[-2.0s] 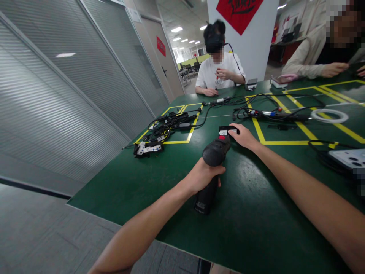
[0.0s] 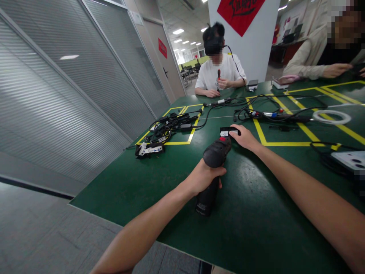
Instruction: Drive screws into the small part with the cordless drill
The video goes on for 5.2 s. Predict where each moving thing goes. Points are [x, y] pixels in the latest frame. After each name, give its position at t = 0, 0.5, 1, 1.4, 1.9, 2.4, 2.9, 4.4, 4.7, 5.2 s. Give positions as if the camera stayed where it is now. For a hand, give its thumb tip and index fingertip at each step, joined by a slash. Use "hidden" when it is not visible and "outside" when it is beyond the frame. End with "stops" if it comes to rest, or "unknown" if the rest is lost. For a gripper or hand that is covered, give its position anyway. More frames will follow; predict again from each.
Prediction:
black cordless drill: [213, 167] [213, 167] [214, 167] [214, 167] [214, 167] [213, 167] [213, 167] [229, 182] [238, 203] [236, 204]
left hand: [228, 172]/[225, 167] [227, 172]/[225, 167] [228, 172]/[225, 168] [227, 172]/[226, 167] [227, 172]/[225, 167] [228, 172]/[224, 167] [227, 171]/[225, 166] [236, 193]/[230, 176] [246, 211]/[242, 190] [240, 223]/[241, 191]
right hand: [231, 132]/[230, 127] [231, 132]/[230, 126] [231, 132]/[230, 126] [231, 132]/[230, 126] [231, 132]/[230, 127] [231, 132]/[230, 126] [231, 132]/[230, 126] [238, 126]/[235, 123] [241, 124]/[238, 124] [237, 129]/[235, 125]

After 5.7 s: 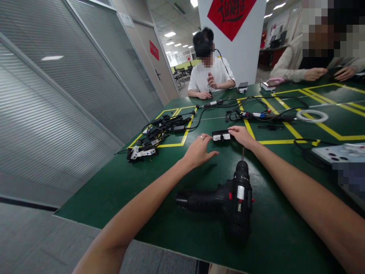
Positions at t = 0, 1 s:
left hand: [219, 155]/[215, 140] [221, 141]/[222, 131]
right hand: [229, 131]/[226, 130] [227, 121]/[223, 120]

